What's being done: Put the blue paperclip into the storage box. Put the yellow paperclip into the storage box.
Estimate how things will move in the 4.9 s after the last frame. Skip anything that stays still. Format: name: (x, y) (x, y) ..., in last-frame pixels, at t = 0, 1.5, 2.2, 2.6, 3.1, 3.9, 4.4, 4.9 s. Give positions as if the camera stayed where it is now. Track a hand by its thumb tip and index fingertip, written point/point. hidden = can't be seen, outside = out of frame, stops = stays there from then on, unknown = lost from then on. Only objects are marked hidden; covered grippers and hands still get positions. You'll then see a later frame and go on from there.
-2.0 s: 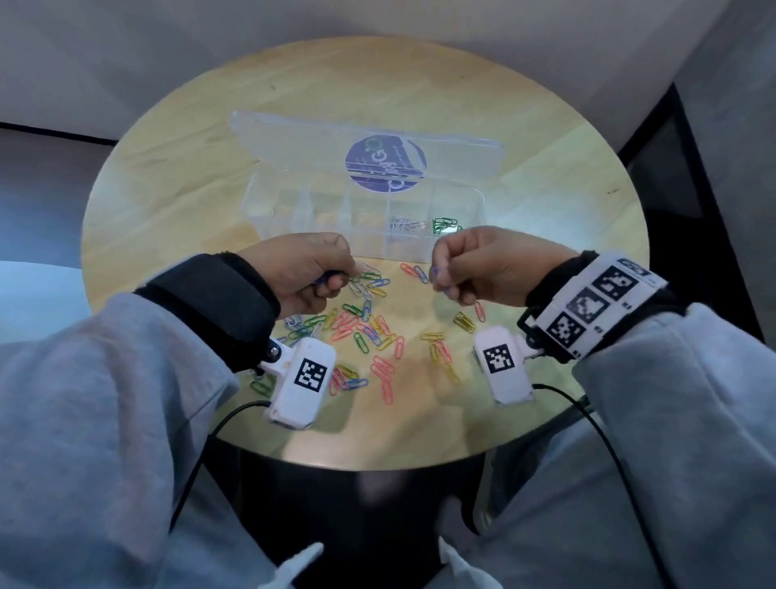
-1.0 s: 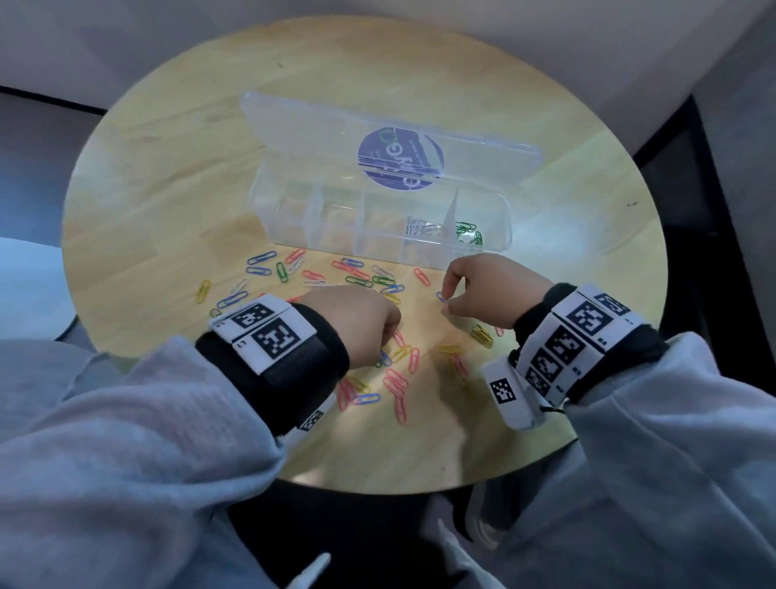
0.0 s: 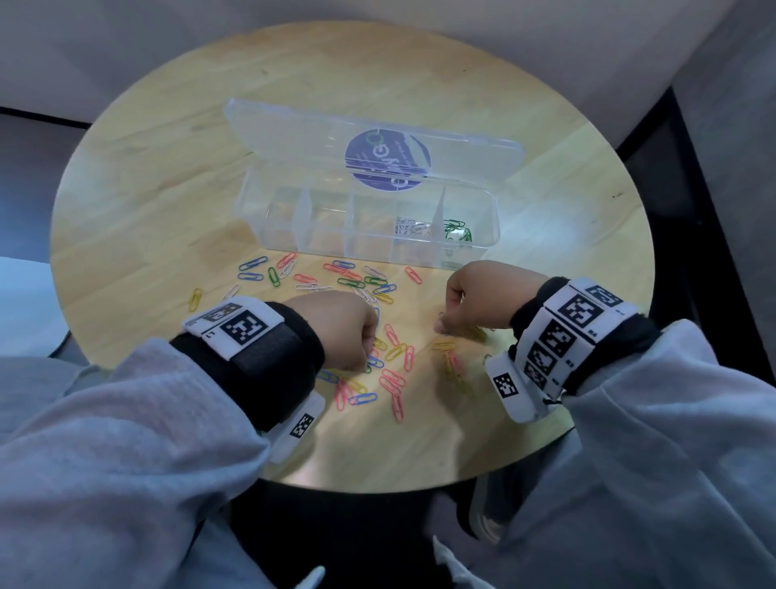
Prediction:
bunch of blue paperclips: hidden (473, 319) (467, 313) (466, 312) (426, 214) (395, 220) (377, 224) (377, 224)
small bunch of blue paperclips: hidden hidden hidden hidden (337, 227) (363, 226) (378, 225) (378, 225)
left hand: (362, 354)/(365, 353) (366, 373)/(363, 374) (369, 392)/(365, 390) (372, 388)/(370, 396) (366, 218)/(362, 220) (379, 253)/(396, 247) (387, 345)/(395, 341) (395, 352)/(398, 337)
right hand: (437, 321)/(457, 320) (459, 309)/(448, 307) (436, 303)/(440, 309) (435, 302)/(438, 307) (429, 205)/(401, 194) (454, 258)/(443, 262) (492, 342)/(491, 341) (475, 338)/(483, 328)

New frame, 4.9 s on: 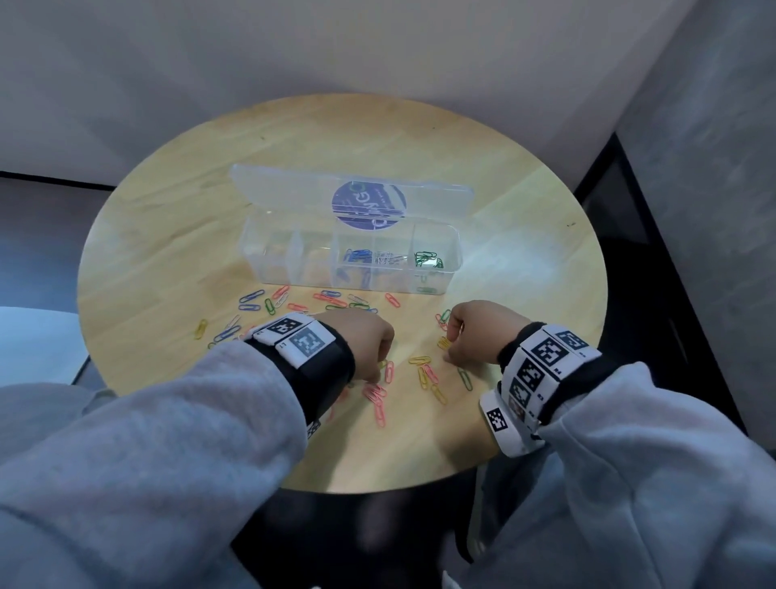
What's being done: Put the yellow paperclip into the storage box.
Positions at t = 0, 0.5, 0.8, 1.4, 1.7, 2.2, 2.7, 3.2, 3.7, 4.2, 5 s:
bunch of yellow paperclips: (445, 345) (455, 350) (462, 353) (476, 360) (475, 364) (473, 371) (472, 377) (462, 336) hidden hidden (384, 348)
bunch of yellow paperclips: hidden hidden hidden hidden hidden hidden hidden (358, 312) hidden hidden (269, 332)
left hand: (377, 366)/(380, 354) (382, 366)/(391, 354) (383, 356)/(387, 360) (385, 314)/(378, 299) (404, 317)/(397, 307) (420, 358)/(417, 349) (419, 341)/(414, 336) (367, 305)/(383, 291) (354, 337)/(366, 341) (363, 369)/(354, 359) (269, 324)/(298, 312)
right hand: (447, 351)/(453, 342) (452, 360)/(445, 354) (456, 366)/(439, 358) (459, 344)/(460, 361) (446, 390)/(459, 384) (439, 389)/(453, 378) (451, 377)/(458, 377) (456, 333)/(446, 330) (421, 378)/(433, 363) (433, 376)/(428, 376) (381, 338)/(362, 346)

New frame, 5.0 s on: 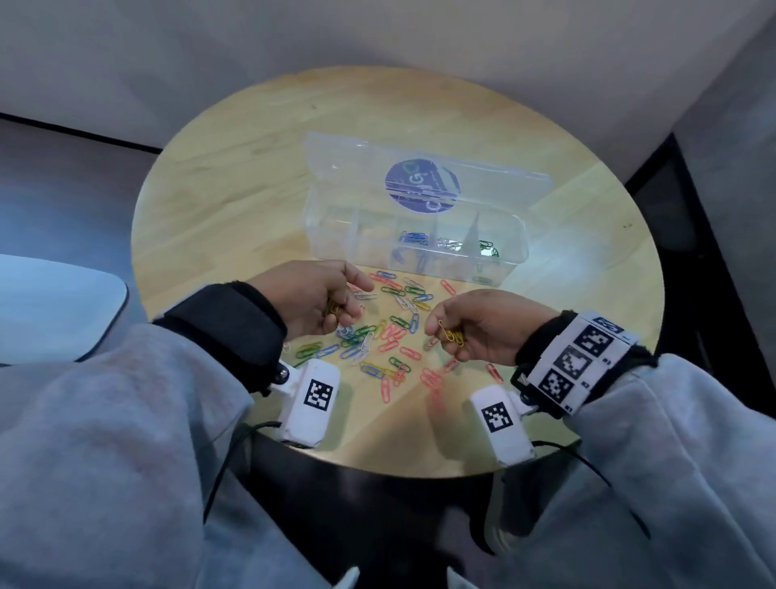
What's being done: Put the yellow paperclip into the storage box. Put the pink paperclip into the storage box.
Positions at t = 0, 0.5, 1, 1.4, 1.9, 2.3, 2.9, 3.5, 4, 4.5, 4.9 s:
bunch of yellow paperclips: (452, 335) hidden hidden hidden (465, 332) (447, 312) (411, 208) (380, 233) stops
bunch of yellow paperclips: (333, 308) hidden hidden hidden hidden (361, 276) (348, 216) (381, 232) stops
left hand: (336, 300)/(368, 291) (363, 333)/(380, 338) (374, 357)/(373, 354) (371, 370)/(372, 371) (391, 322)/(382, 310) (375, 272)/(387, 257) (361, 170)/(376, 199) (376, 168)/(381, 178) (406, 338)/(417, 333) (409, 352)/(404, 342) (412, 352)/(410, 341)
right hand: (445, 325)/(431, 331) (394, 372)/(393, 366) (409, 371)/(402, 372) (419, 355)/(417, 358) (438, 329)/(441, 319) (426, 302)/(418, 297) (421, 212)/(397, 194) (434, 216)/(423, 207) (499, 345)/(496, 327) (494, 360)/(501, 343) (498, 350)/(499, 342)

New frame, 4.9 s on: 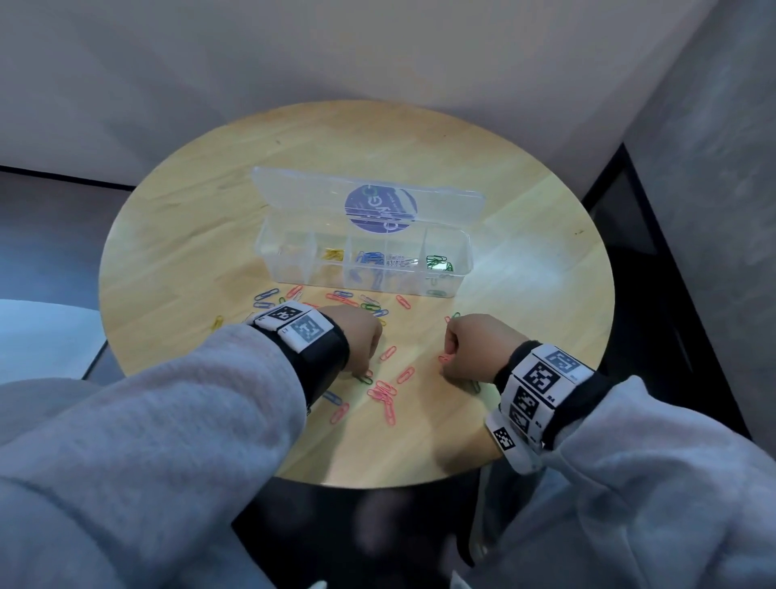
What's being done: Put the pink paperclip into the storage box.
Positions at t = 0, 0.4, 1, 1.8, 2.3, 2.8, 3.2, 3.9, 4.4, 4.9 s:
bunch of pink paperclips: hidden hidden (373, 330) (364, 326) (359, 323) hidden hidden hidden (357, 320) hidden
left hand: (367, 366)/(365, 355) (367, 368)/(358, 369) (377, 320)/(393, 329) (387, 360)/(377, 354) (371, 327)/(370, 315) (374, 352)/(391, 349) (386, 380)/(390, 361) (367, 381)/(361, 373) (343, 326)/(364, 330) (372, 353)/(358, 358)
right hand: (449, 358)/(451, 351) (443, 357)/(455, 357) (450, 348)/(441, 354) (407, 381)/(405, 368) (426, 376)/(433, 373) (450, 331)/(440, 339) (431, 378)/(442, 377) (385, 419)/(405, 401) (392, 403)/(384, 391) (423, 376)/(430, 369)

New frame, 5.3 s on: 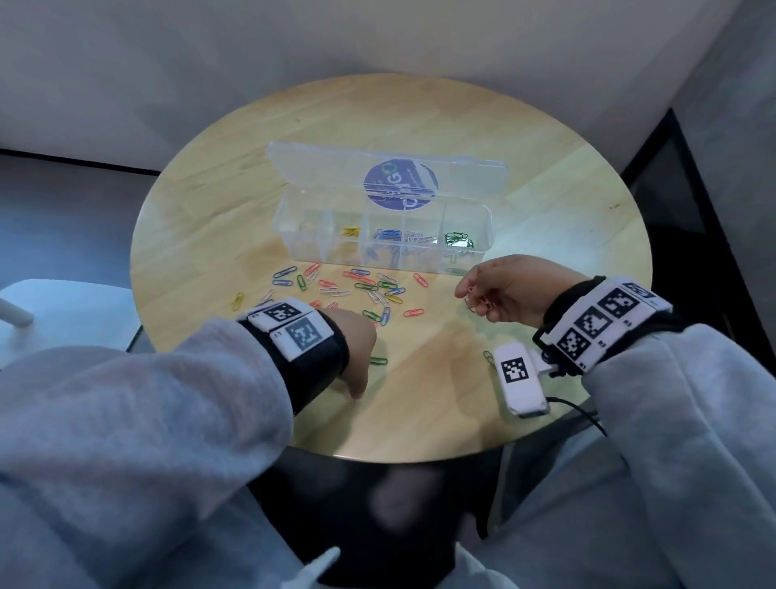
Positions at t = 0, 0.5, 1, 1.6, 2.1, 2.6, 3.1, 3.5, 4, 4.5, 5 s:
bunch of pink paperclips: hidden hidden hidden (376, 279) (351, 279) (327, 279) (302, 279) hidden hidden hidden hidden
bunch of pink paperclips: (477, 300) hidden hidden hidden (509, 282) hidden hidden hidden hidden hidden (445, 314)
left hand: (363, 390)/(348, 372) (351, 365)/(349, 360) (370, 337)/(363, 332) (384, 277)/(383, 264) (412, 306)/(416, 298) (413, 322)/(400, 318) (325, 281)/(306, 259) (324, 281)/(326, 259) (360, 311)/(348, 306) (364, 333)/(363, 318) (359, 337)/(359, 338)
right hand: (477, 293)/(463, 296) (475, 305)/(504, 308) (466, 302)/(488, 305) (470, 314)/(481, 314) (498, 271)/(487, 267) (447, 287)/(447, 284) (417, 281)/(410, 277) (425, 287)/(418, 278) (422, 322)/(430, 320) (428, 317)/(437, 310) (420, 317)/(417, 304)

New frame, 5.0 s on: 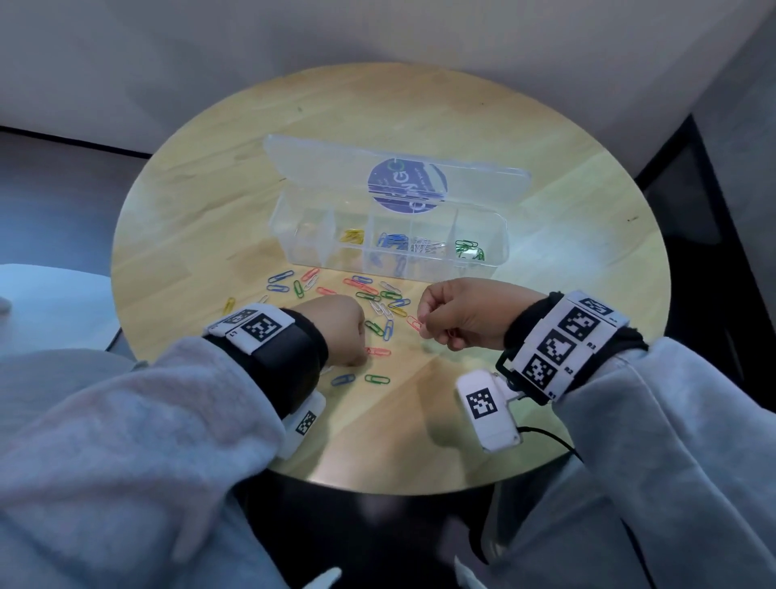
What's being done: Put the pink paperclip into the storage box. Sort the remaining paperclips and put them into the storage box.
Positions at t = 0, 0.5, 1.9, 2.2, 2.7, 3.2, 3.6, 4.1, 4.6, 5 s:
bunch of pink paperclips: hidden (326, 305) (267, 206) (250, 204) (266, 193) (281, 215) (292, 232) (292, 232) (292, 232) hidden
bunch of pink paperclips: (453, 333) (424, 339) (376, 244) (351, 223) (289, 208) (291, 221) (292, 232) (292, 232) (292, 232) hidden
green paperclip: (377, 379) (377, 379) (377, 379) (377, 379) (377, 379) (377, 379) (377, 379) (362, 341) (345, 299) (330, 262)
left hand: (359, 352)/(359, 354) (343, 301)/(336, 293) (259, 213)/(289, 179) (251, 195)/(274, 173) (271, 179)/(293, 164) (308, 176)/(315, 172) (378, 354)/(387, 348) (375, 361)/(379, 364) (374, 317)/(363, 321) (345, 253)/(351, 252)
right hand: (427, 334)/(425, 322) (408, 335)/(401, 333) (379, 264)/(396, 245) (341, 215)/(324, 204) (311, 185)/(301, 181) (373, 203)/(352, 203) (466, 333)/(483, 332) (499, 383)/(513, 385) (477, 325)/(471, 316) (493, 296)/(482, 297)

